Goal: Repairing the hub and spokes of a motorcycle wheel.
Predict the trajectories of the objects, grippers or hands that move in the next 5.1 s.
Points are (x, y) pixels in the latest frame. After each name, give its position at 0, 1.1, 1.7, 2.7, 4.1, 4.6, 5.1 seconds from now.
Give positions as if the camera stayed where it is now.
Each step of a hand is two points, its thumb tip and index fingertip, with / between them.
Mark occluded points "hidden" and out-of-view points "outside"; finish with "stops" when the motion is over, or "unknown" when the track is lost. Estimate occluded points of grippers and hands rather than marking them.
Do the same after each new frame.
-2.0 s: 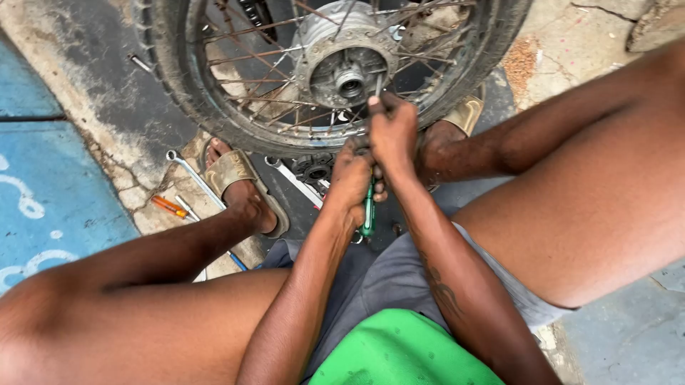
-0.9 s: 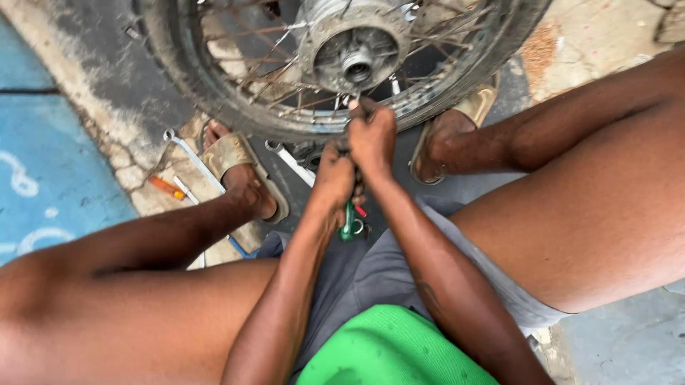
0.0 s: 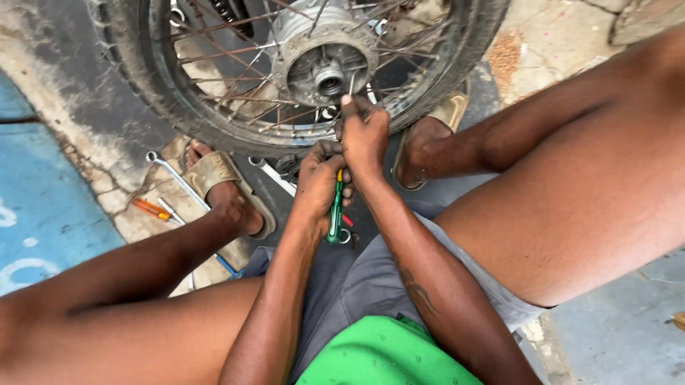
green-handled screwdriver: (341, 169) (367, 159) (367, 155) (367, 152) (372, 150) (371, 153) (372, 140)
left hand: (345, 157)/(345, 152) (364, 149)/(368, 129) (365, 143)/(369, 125) (360, 138)/(358, 123) (362, 134)/(348, 107) (364, 136)/(356, 117) (368, 131)/(353, 91)
right hand: (344, 97)/(337, 111) (367, 98)/(362, 111) (368, 91)/(365, 105) (362, 84)/(357, 99) (352, 93)/(348, 98) (360, 97)/(354, 100) (361, 78)/(357, 86)

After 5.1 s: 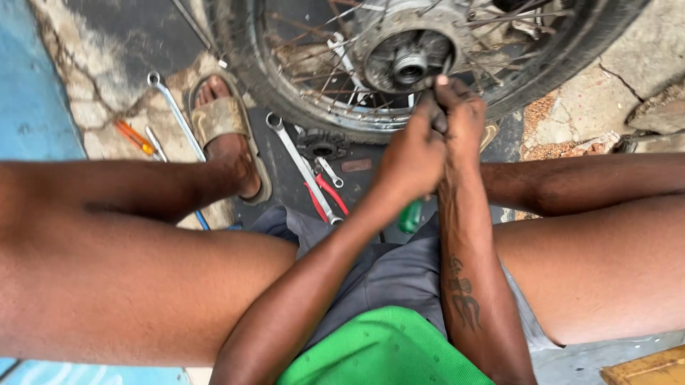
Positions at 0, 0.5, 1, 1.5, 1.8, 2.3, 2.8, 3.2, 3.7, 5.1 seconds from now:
green-handled screwdriver: (428, 148) (433, 152) (430, 154) (442, 141) (445, 148) (446, 147) (440, 140) (438, 135) (429, 125) (437, 114)
left hand: (436, 138)/(431, 93) (438, 144)/(432, 95) (431, 145)/(433, 119) (443, 142)/(443, 113) (443, 144)/(436, 112) (445, 140)/(437, 103) (438, 137)/(440, 123) (441, 125)/(442, 113) (428, 116)/(421, 82) (436, 105)/(433, 92)
right hand: (440, 83)/(433, 89) (444, 86)/(442, 88) (437, 89)/(432, 93) (450, 76)/(445, 92) (445, 88)/(440, 88) (439, 82)/(435, 77) (435, 77)/(430, 75) (435, 71)/(428, 68) (433, 62)/(426, 63) (442, 58)/(432, 57)

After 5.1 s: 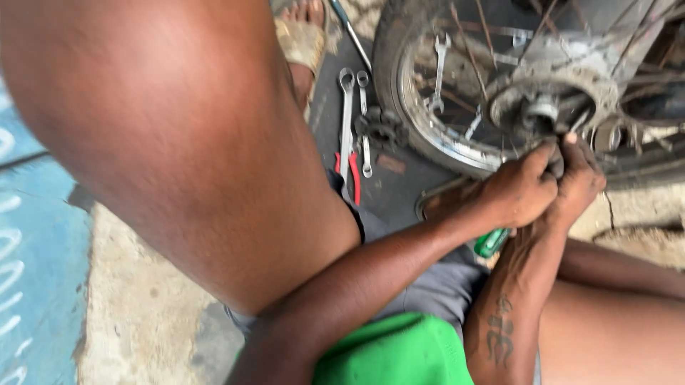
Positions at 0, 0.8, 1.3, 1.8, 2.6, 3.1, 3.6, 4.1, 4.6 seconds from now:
green-handled screwdriver: (534, 184) (533, 183) (537, 178) (540, 177) (551, 194) (541, 188) (537, 190) (535, 197) (552, 213)
left hand: (551, 178)/(551, 165) (552, 174)/(550, 171) (557, 174)/(557, 168) (562, 177)/(560, 160) (587, 187)/(573, 171) (576, 175)/(565, 159) (578, 170)/(562, 149) (572, 182)/(565, 161) (601, 196)/(580, 182)
right hand: (569, 142)/(559, 134) (571, 135)/(568, 127) (567, 137)/(555, 139) (577, 134)/(557, 145) (593, 160)/(575, 154) (562, 146)/(559, 130) (574, 165)/(576, 150) (573, 162)/(566, 158) (571, 171)/(587, 155)

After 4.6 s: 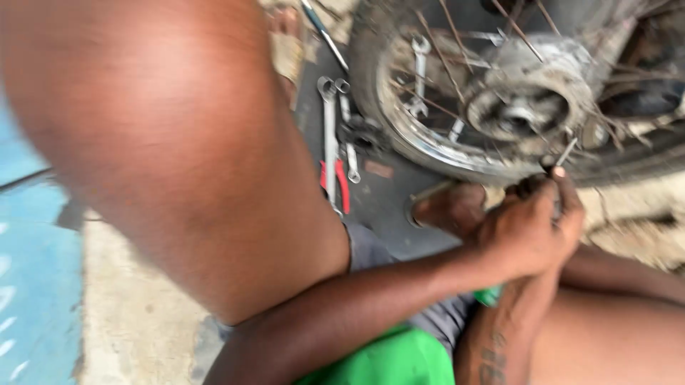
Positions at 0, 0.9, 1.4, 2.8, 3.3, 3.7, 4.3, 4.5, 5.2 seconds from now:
green-handled screwdriver: (530, 222) (513, 192) (512, 199) (505, 202) (508, 189) (517, 198) (513, 210) (510, 208) (499, 213)
left hand: (572, 204)/(553, 191) (542, 189)/(537, 166) (537, 186)/(538, 171) (537, 210)/(526, 172) (561, 191)/(541, 150) (569, 194)/(552, 155) (548, 212)/(544, 154) (536, 216)/(528, 185) (491, 226)/(488, 204)
right hand: (543, 181)/(557, 165) (550, 144)/(541, 139) (555, 143)/(542, 132) (523, 166)/(506, 171) (510, 164)/(506, 155) (553, 154)/(541, 145) (546, 155)/(525, 155) (540, 161)/(517, 167) (520, 169)/(519, 166)

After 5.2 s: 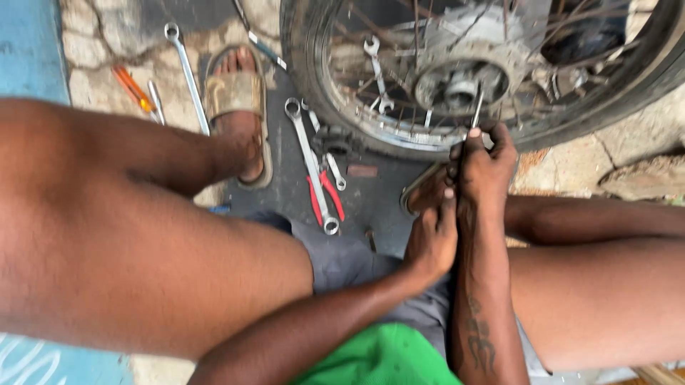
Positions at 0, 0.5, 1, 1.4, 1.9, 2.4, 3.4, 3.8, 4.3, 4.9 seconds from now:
green-handled screwdriver: (461, 176) (481, 150) (473, 204) (483, 168) (476, 158) (475, 167) (468, 175) (463, 199) (491, 169) (480, 173)
left hand: (449, 192)/(449, 171) (468, 208)/(465, 187) (481, 201)/(474, 199) (484, 205)/(476, 198) (483, 195)/(474, 192) (476, 211)/(473, 212) (471, 198)/(467, 200) (477, 200)/(472, 197) (499, 217)/(497, 207) (479, 210)/(473, 214)
right hand: (473, 127)/(472, 124) (470, 139)/(494, 101) (473, 169)/(480, 141) (475, 129)/(488, 98) (473, 122)/(487, 94) (469, 139)/(489, 112) (471, 134)/(483, 108) (462, 170)/(468, 136) (492, 130)/(495, 103) (483, 140)/(488, 113)

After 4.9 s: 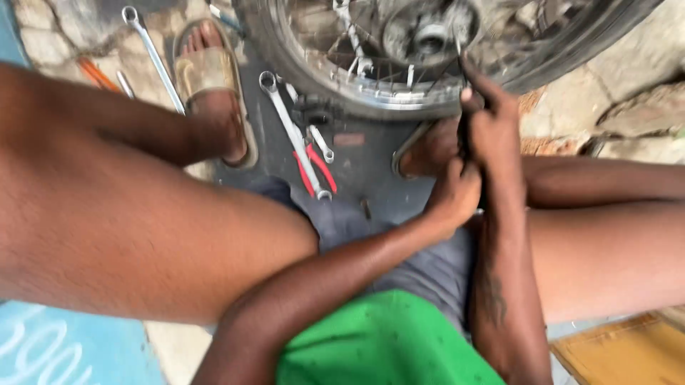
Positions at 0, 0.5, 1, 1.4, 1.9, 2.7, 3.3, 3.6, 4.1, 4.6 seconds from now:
green-handled screwdriver: (469, 128) (469, 147) (469, 144) (463, 130) (463, 141) (488, 124) (493, 129) (508, 115) (514, 102) (469, 136)
left hand: (473, 166)/(469, 171) (472, 172)/(468, 158) (461, 143)/(452, 121) (464, 156)/(456, 122) (475, 163)/(473, 166) (498, 151)/(488, 145) (514, 149)/(498, 156) (502, 150)/(489, 144) (486, 146)/(483, 149) (462, 108)/(484, 115)
right hand: (465, 93)/(467, 64) (462, 102)/(466, 69) (470, 109)/(474, 78) (462, 90)/(479, 59) (468, 102)/(477, 86) (470, 91)/(470, 60) (480, 87)/(478, 60) (497, 106)/(491, 89) (495, 108)/(484, 90) (470, 99)/(475, 64)

